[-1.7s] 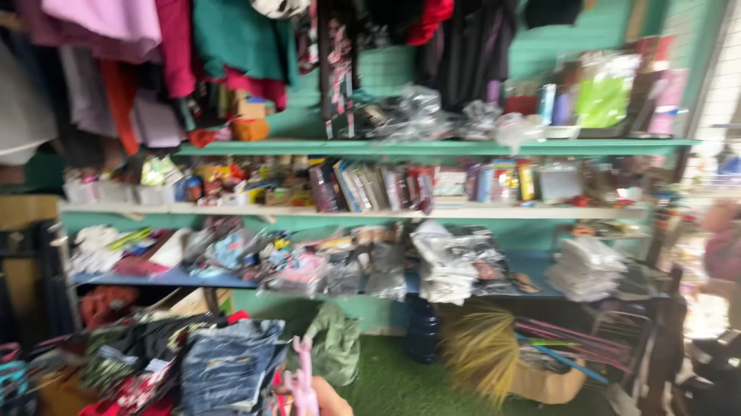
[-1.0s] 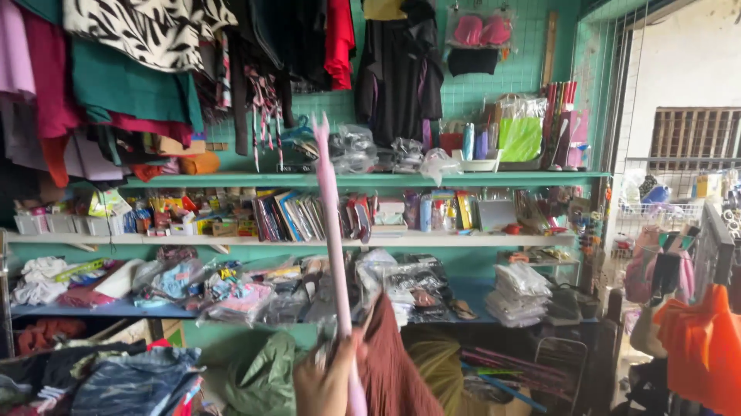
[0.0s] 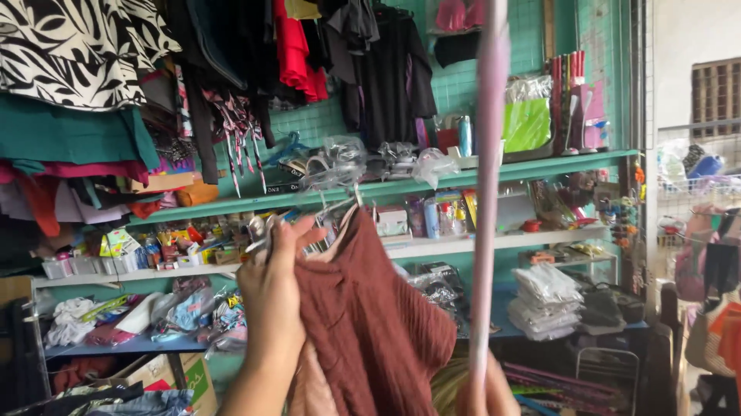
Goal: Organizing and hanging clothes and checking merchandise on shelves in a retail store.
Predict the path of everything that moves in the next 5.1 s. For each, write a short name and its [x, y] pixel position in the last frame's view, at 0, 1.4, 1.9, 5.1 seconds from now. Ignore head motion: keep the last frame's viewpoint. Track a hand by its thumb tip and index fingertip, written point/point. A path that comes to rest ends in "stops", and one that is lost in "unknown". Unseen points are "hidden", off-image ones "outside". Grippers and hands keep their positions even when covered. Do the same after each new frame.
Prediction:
pink clothes-hook pole: [486, 220] [473, 33] [482, 26] outside
maroon and tan tube tops: [370, 324] [362, 302] [316, 333] outside
metal clip hanger: [318, 217] [318, 270] [268, 304] hidden
left hand: [277, 223]/[305, 219] [296, 288]/[305, 289] [236, 333]/[258, 322] outside
right hand: [489, 389]/[490, 356] [478, 45]/[458, 48] [483, 31]/[467, 37] outside

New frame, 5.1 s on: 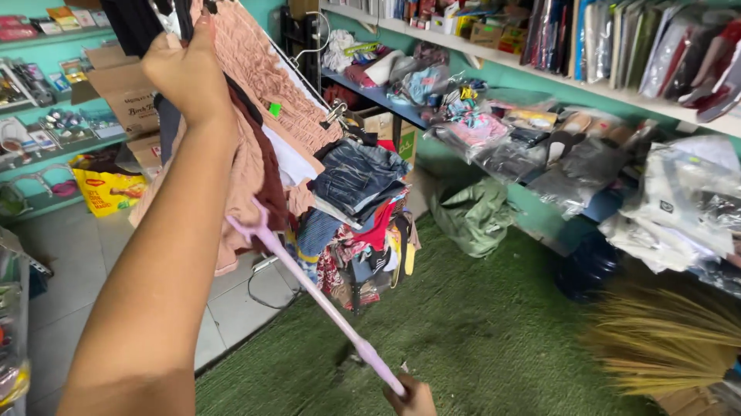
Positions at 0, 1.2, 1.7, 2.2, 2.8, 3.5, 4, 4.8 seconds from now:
pink clothes-hook pole: [325, 304] [359, 289] [339, 271] hidden hidden hidden hidden hidden
maroon and tan tube tops: [267, 179] [312, 124] [298, 110] [299, 95] [300, 97] [322, 83] [360, 150] [350, 129]
metal clip hanger: hidden hidden [354, 59] [358, 56] [354, 57] [349, 46] [363, 128] [350, 109]
peach, white and black tops on a clip hanger: [269, 98] [323, 64] [329, 65] [327, 58] [327, 83] [364, 164] [345, 165] [341, 161]
left hand: [206, 23]/[199, 56] [298, 47]/[300, 51] [332, 65]/[338, 66] [336, 64]/[344, 65] [331, 69]/[337, 69] [310, 37]/[332, 56] [348, 130]/[354, 140] [331, 150]/[333, 147]
right hand: [386, 408]/[388, 406] [348, 288]/[357, 292] [329, 266]/[332, 267] [325, 271]/[331, 266] [337, 140]/[356, 133] [406, 148]/[402, 145] [392, 167]/[394, 165] [390, 170]/[392, 167]

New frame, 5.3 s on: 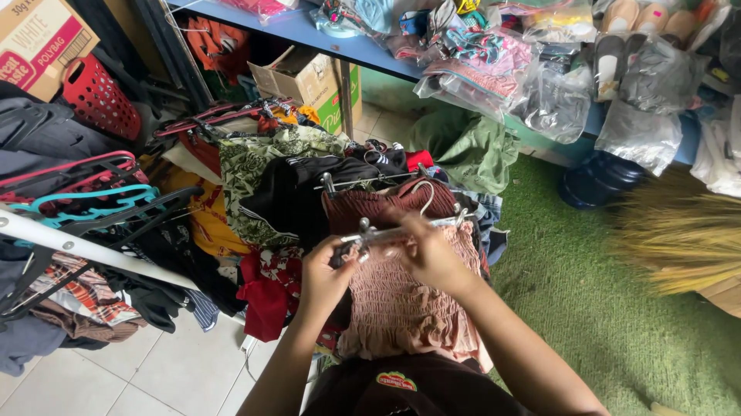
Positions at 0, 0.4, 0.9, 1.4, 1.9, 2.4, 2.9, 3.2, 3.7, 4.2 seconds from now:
maroon and tan tube tops: [373, 208] [370, 235] [294, 235] [284, 254] [309, 272] [306, 252] [310, 252] [298, 253] [183, 215] [296, 213]
metal clip hanger: [373, 179] [373, 179] [246, 130] [246, 199] [217, 184] [214, 229] [226, 170] [238, 69] [312, 198] hidden
peach, white and black tops on a clip hanger: [411, 295] [417, 306] [411, 310] [396, 294] stops
left hand: [356, 258]/[355, 250] [347, 211]/[324, 214] [204, 181]/[201, 192] [252, 212]/[242, 211] [303, 223]/[293, 208] [298, 205]/[297, 192] [315, 224]/[313, 208] [267, 228]/[269, 221] [42, 64]/[18, 62] [126, 14]/outside
right hand: [411, 240]/[396, 209] [389, 276]/[390, 269] [393, 248]/[395, 242] [260, 190]/[242, 172] [210, 181]/[203, 163] [315, 179]/[314, 150] [322, 143]/[321, 138] [332, 97]/[327, 98] [346, 181]/[350, 181] [404, 241]/[374, 159]

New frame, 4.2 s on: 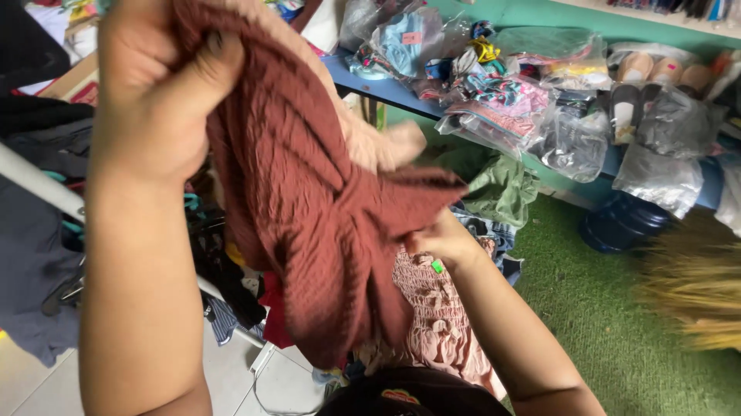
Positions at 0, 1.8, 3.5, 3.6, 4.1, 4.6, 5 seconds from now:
maroon and tan tube tops: [330, 202] [230, 279] [360, 203] [379, 200] [444, 206] [441, 195] [432, 196]
metal clip hanger: hidden [339, 190] hidden hidden [360, 178] stops
peach, white and black tops on a clip hanger: [438, 310] [438, 310] hidden [676, 332] [501, 257] [490, 237] [483, 232]
left hand: [226, 23]/[225, 8] [165, 226]/[158, 206] [358, 126]/[339, 114] [388, 116]/[367, 109] [484, 211]/[470, 202] [445, 237]/[442, 227] [436, 254]/[437, 242]
right hand: [419, 246]/[398, 170] [383, 199]/[401, 179] unknown

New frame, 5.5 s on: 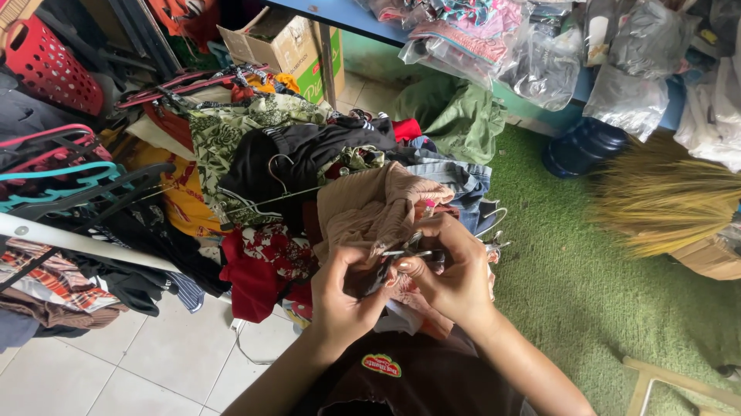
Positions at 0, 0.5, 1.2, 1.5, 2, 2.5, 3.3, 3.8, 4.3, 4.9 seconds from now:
maroon and tan tube tops: [370, 208] [368, 209] [369, 212] [368, 210] [368, 210] [369, 212] [375, 200] [368, 215] [369, 220] [380, 222]
peach, white and black tops on a clip hanger: [423, 300] [417, 295] [411, 289] [427, 269] [426, 268] [419, 288] [404, 273] [381, 293] [377, 298] [372, 297]
left hand: [400, 281]/[374, 259] [382, 273]/[374, 259] [375, 268]/[369, 253] [376, 271]/[367, 260] [376, 273]/[365, 263] [376, 284]/[385, 270] [331, 253]/[318, 251] [284, 265]/[267, 251] [274, 268]/[259, 249] [261, 259]/[246, 241]
right hand: [395, 264]/[417, 235] [414, 264]/[406, 236] [403, 275]/[411, 258] [400, 284]/[414, 273] [400, 285]/[420, 279] [413, 272]/[418, 263] [510, 225]/[539, 195] [428, 232]/[425, 174] [434, 222]/[434, 223] [454, 241]/[450, 228]

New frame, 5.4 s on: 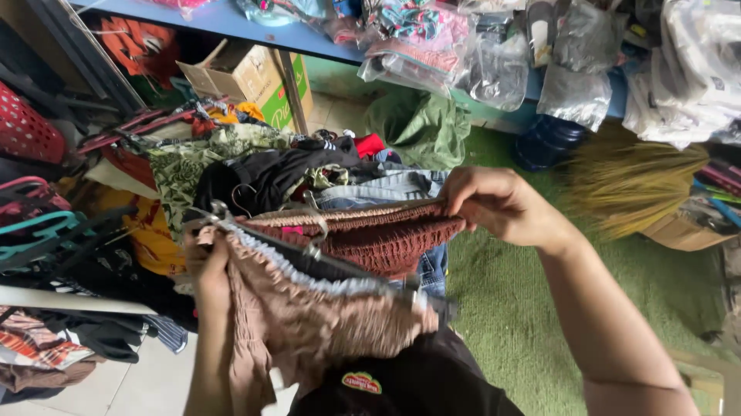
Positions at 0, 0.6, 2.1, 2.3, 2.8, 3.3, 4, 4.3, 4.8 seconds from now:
maroon and tan tube tops: [370, 233] [367, 232] [370, 222] [379, 220] [334, 231] [343, 235] [352, 243] [354, 242] [358, 241]
peach, white and black tops on a clip hanger: [324, 306] [314, 299] [350, 282] [363, 281] [370, 300] [362, 302] [345, 297] [343, 294] [340, 292]
left hand: [218, 234]/[203, 216] [212, 223]/[208, 210] [266, 242]/[251, 231] [347, 256]/[317, 230] [401, 273]/[409, 235] [396, 280]/[397, 251] [397, 292]/[394, 280] [398, 298]/[393, 286] [397, 298]/[392, 290]
right hand: [461, 207]/[459, 200] [447, 261]/[444, 232] [435, 247]/[443, 236] [430, 251]/[438, 242] [423, 279]/[440, 262] [422, 282]/[434, 259] [420, 280]/[434, 272] [419, 281]/[433, 276] [423, 279]/[431, 281]

